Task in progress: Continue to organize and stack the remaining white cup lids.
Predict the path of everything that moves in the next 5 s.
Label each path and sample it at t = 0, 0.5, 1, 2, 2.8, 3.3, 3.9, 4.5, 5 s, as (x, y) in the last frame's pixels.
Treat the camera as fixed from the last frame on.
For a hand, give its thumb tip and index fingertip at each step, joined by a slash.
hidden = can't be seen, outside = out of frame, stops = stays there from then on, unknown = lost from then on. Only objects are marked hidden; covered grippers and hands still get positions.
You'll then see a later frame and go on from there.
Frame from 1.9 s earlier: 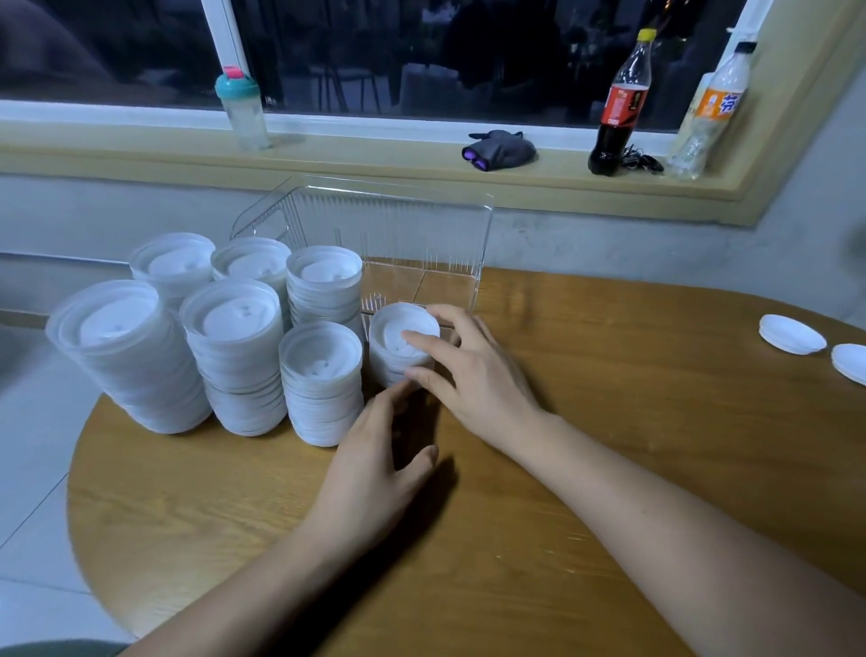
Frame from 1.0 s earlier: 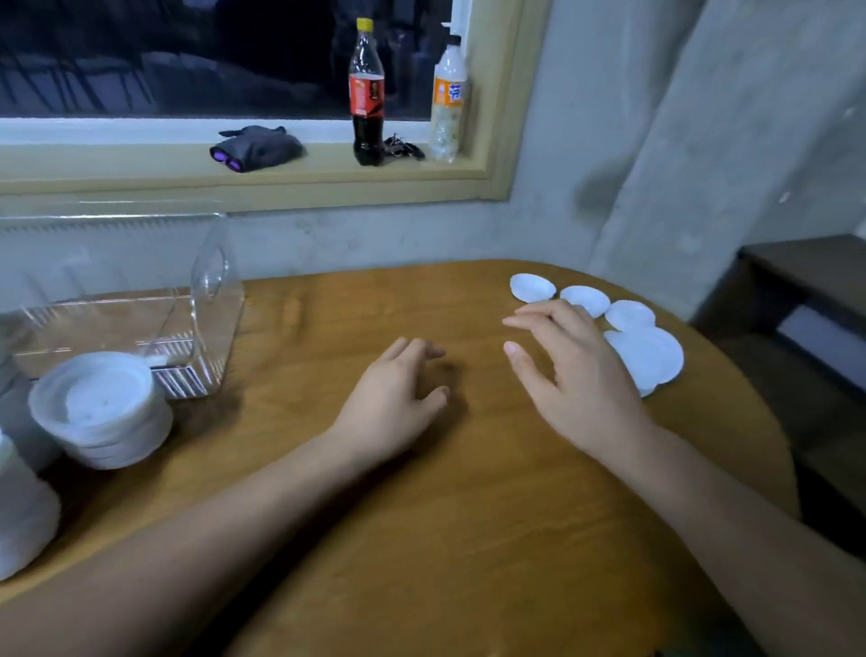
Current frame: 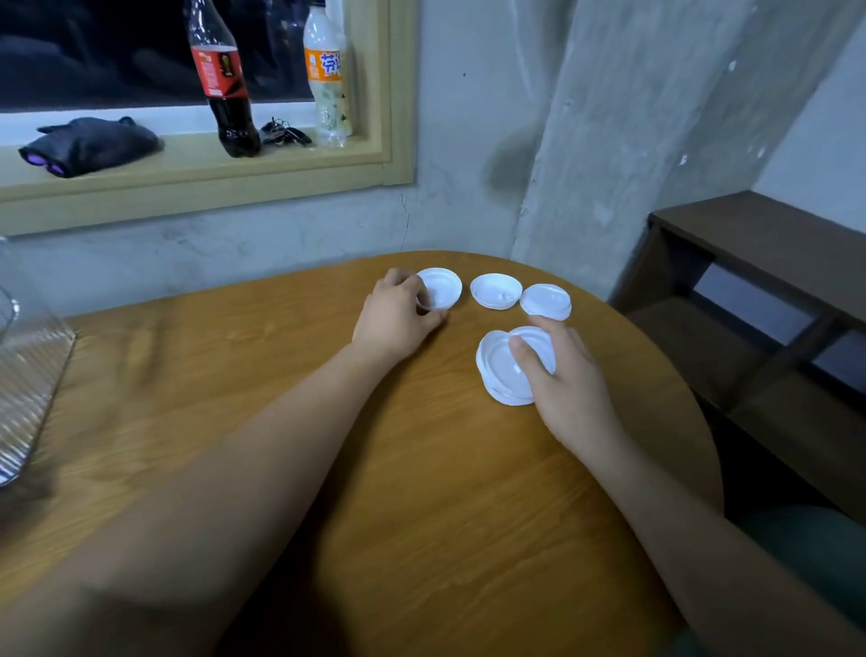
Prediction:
white cup lid: (438, 287) (400, 322) (372, 352) (169, 523) (137, 563) outside hidden hidden hidden
white cup lid: (495, 290) (495, 290) (444, 293) (233, 432) (224, 439) stops
white cup lid: (545, 301) (543, 302) (477, 321) (288, 451) (278, 466) stops
white cup lid: (514, 363) (514, 363) (460, 379) (226, 589) (184, 634) (185, 615) outside outside outside
white cup lid: hidden hidden hidden hidden hidden hidden (254, 574) (266, 565) (294, 532)
left hand: (444, 314)/(424, 307) (405, 351)/(385, 319) (380, 379)/(362, 335) (175, 575)/(157, 496) (165, 618)/(132, 501) outside/(122, 551) outside/(134, 549) (171, 542)/(174, 521) (153, 500)/(155, 503)
right hand: (518, 339)/(527, 317) (541, 290)/(546, 280) (464, 303)/(455, 302) (274, 442)/(257, 426) (278, 615)/(287, 558) (277, 598)/(274, 590) outside (289, 633)/(281, 593) (319, 588)/(309, 570)

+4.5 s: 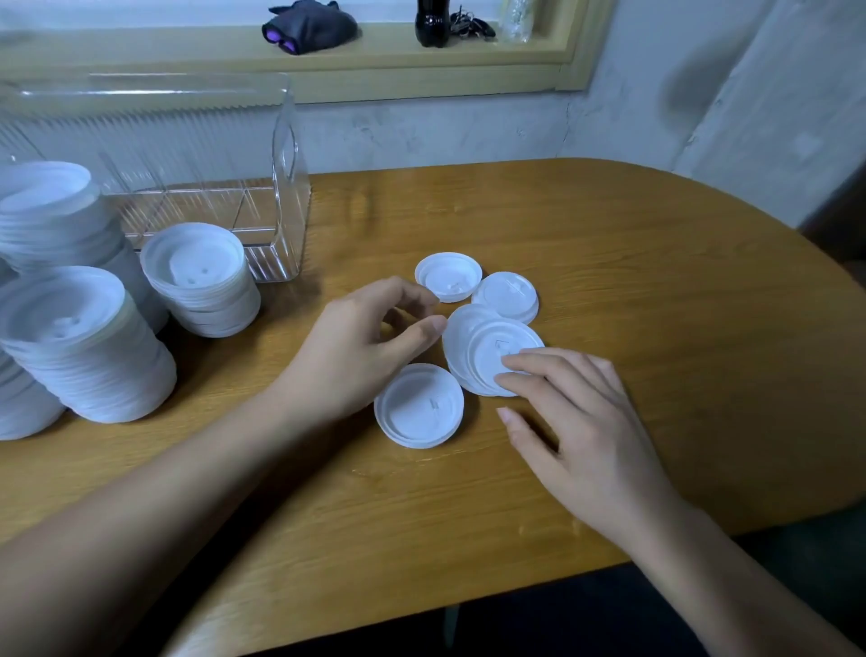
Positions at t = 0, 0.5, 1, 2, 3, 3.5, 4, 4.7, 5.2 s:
white cup lid: (448, 275) (448, 275) (448, 275) (448, 275) (448, 275) (450, 275) (425, 296) (418, 382) hidden
white cup lid: (505, 355) (533, 334) (540, 330) (421, 396) (413, 403) (413, 403) (413, 403) hidden hidden
white cup lid: hidden hidden hidden (463, 344) (463, 344) (477, 350) (510, 327) (475, 345) (415, 388)
left hand: (438, 324)/(434, 314) (419, 296)/(422, 298) (428, 321)/(432, 321) (393, 336)/(383, 346) (397, 316)/(392, 326) (430, 301)/(430, 285) (398, 327)/(392, 321) (380, 409)/(377, 410) (420, 461)/(414, 329)
right hand: (512, 408)/(505, 382) (544, 379)/(533, 368) (548, 373)/(539, 361) (450, 438)/(434, 435) (503, 401)/(469, 375) (498, 385)/(492, 388) (530, 369)/(519, 364) (502, 387)/(491, 383) (448, 428)/(440, 431)

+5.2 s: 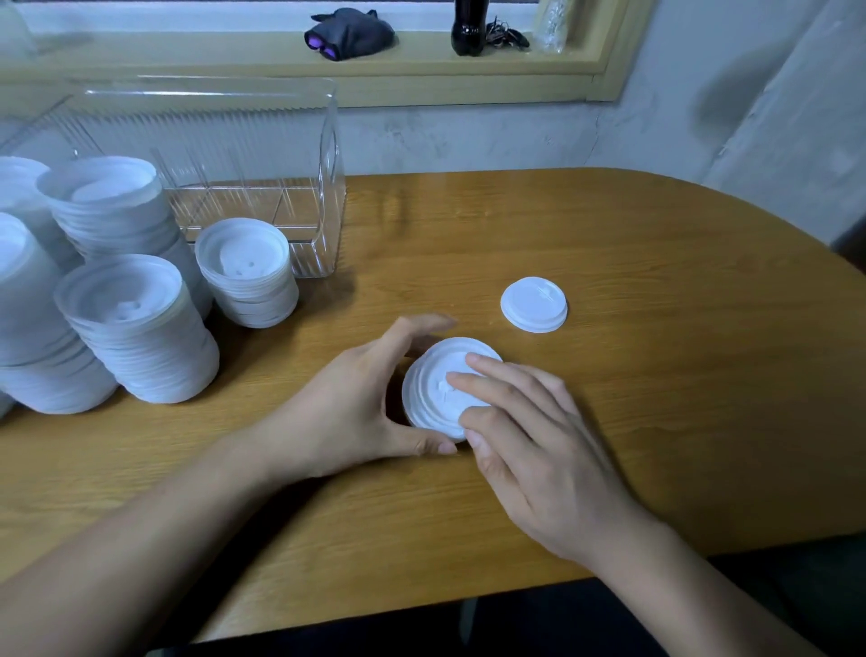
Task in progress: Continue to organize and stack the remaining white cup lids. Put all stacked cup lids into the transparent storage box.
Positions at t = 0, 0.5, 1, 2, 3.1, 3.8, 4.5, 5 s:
white cup lid: (534, 303) (534, 303) (531, 303) (420, 321) (450, 387) (450, 387) (240, 207) (237, 223)
left hand: (452, 455)/(451, 328) (452, 450)/(454, 340) (450, 449)/(455, 339) (446, 378)/(424, 280) (473, 455)/(463, 300) (439, 446)/(444, 307) (237, 269)/(201, 145) (172, 309)/(143, 228)
right hand: (480, 425)/(472, 428) (476, 424)/(460, 402) (524, 324)/(537, 288) (436, 344)/(460, 355) (486, 383)/(479, 350) (460, 455)/(463, 332) (254, 272)/(261, 173) (245, 275)/(256, 197)

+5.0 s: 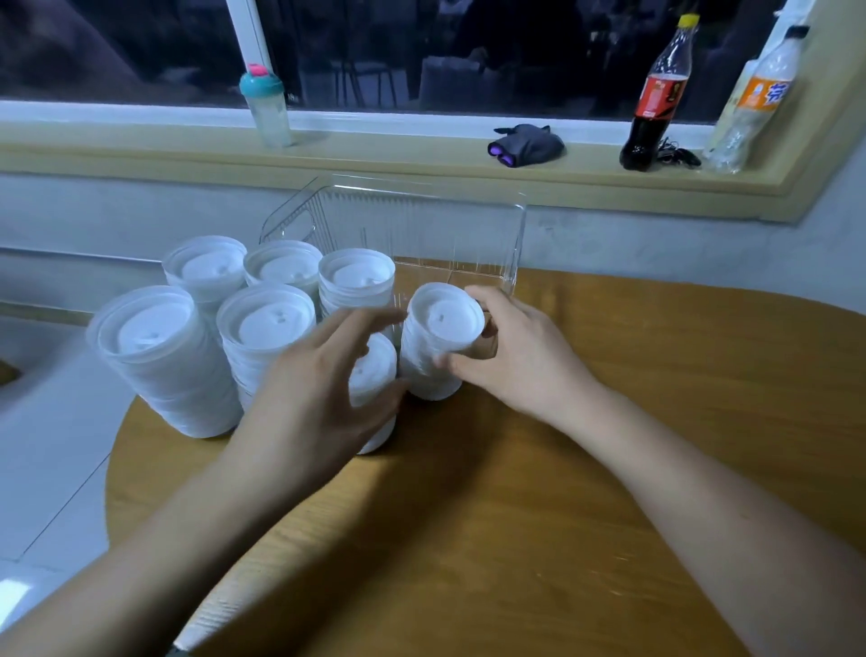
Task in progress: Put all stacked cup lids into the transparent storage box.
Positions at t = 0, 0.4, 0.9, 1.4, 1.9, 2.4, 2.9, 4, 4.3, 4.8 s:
short stack of white cup lids: (434, 358) (429, 342) (448, 357) (503, 371) (542, 357) (527, 179) (491, 194) (501, 223) (488, 229) (488, 229)
left hand: (399, 387)/(398, 322) (436, 457)/(419, 401) (453, 480)/(420, 393) (504, 446)/(445, 350) (529, 419)/(497, 345) (502, 270)/(480, 168) (479, 269)/(485, 210) (479, 280)/(479, 259) (463, 274)/(455, 245) (384, 219)/(379, 180)
right hand: (440, 360)/(460, 294) (427, 354)/(414, 293) (458, 371)/(425, 311) (518, 391)/(477, 322) (547, 377)/(519, 302) (510, 199)/(493, 125) (469, 204)/(468, 161) (516, 206)/(524, 214) (517, 198)/(512, 188) (466, 219)/(456, 202)

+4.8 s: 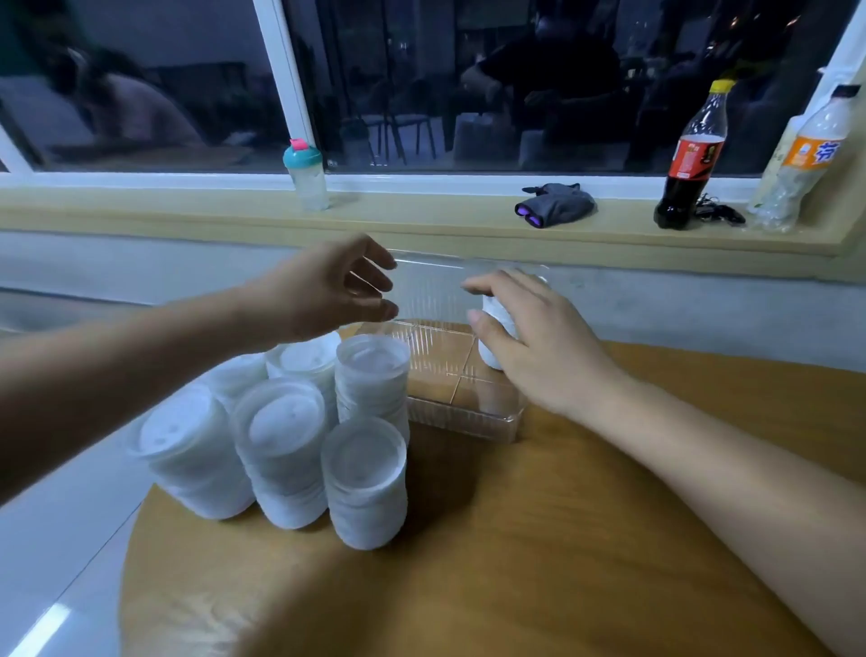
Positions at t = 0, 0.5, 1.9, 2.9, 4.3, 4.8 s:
medium stack of white cup lids: (364, 481) (364, 481) (465, 464) (498, 365) stops
tall stack of white cup lids: (372, 379) (372, 379) (372, 379) (372, 379) (372, 379) (390, 409)
left hand: (395, 313)/(392, 273) (272, 469)/(267, 436) (488, 530)/(437, 453) (492, 399)/(467, 360) (403, 525)/(357, 459) (423, 488)/(362, 441)
right hand: (477, 315)/(468, 294) (406, 434)/(400, 415) (487, 412)/(473, 406) (517, 313)/(509, 313) (377, 349)/(369, 327) (415, 368)/(417, 356)

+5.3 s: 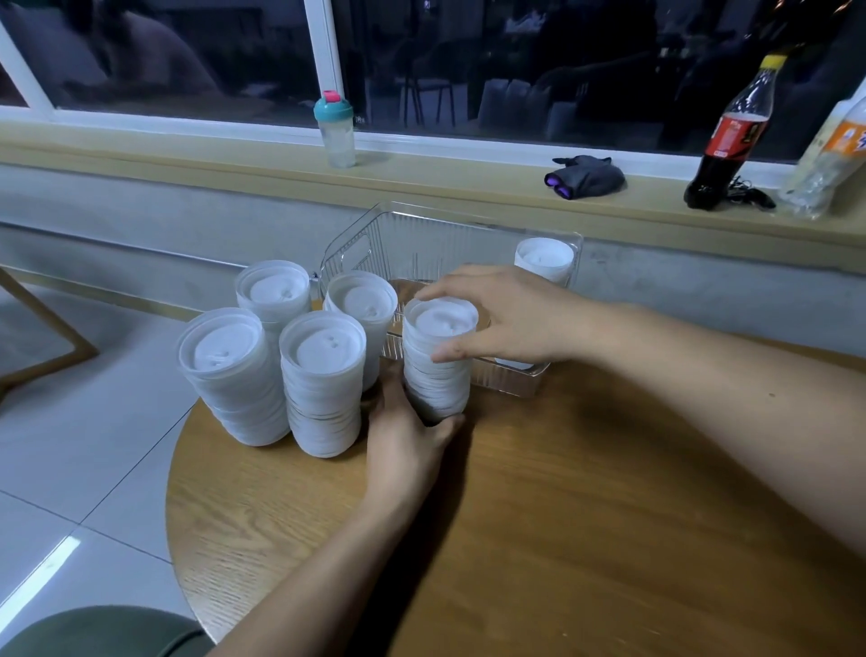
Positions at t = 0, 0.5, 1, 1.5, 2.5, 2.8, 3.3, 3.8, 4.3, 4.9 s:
tall stack of white cup lids: (438, 359) (465, 311) (477, 246) (487, 263) (476, 266) (476, 264) (486, 263) (494, 264) (485, 265) (480, 263)
left hand: (462, 417)/(409, 370) (489, 376)/(435, 322) (489, 303)/(451, 263) (495, 303)/(460, 283) (476, 308)/(430, 261) (475, 272)/(442, 231) (490, 231)/(464, 223) (498, 234)/(476, 218) (485, 232)/(464, 216) (473, 291)/(431, 264)
right hand: (436, 351)/(420, 301) (474, 282)/(462, 258) (497, 219)/(477, 211) (506, 233)/(490, 244) (513, 239)/(491, 219) (558, 235)/(550, 218) (570, 245)/(571, 252) (576, 251)/(582, 258) (572, 243)/(572, 228) (524, 225)/(509, 197)

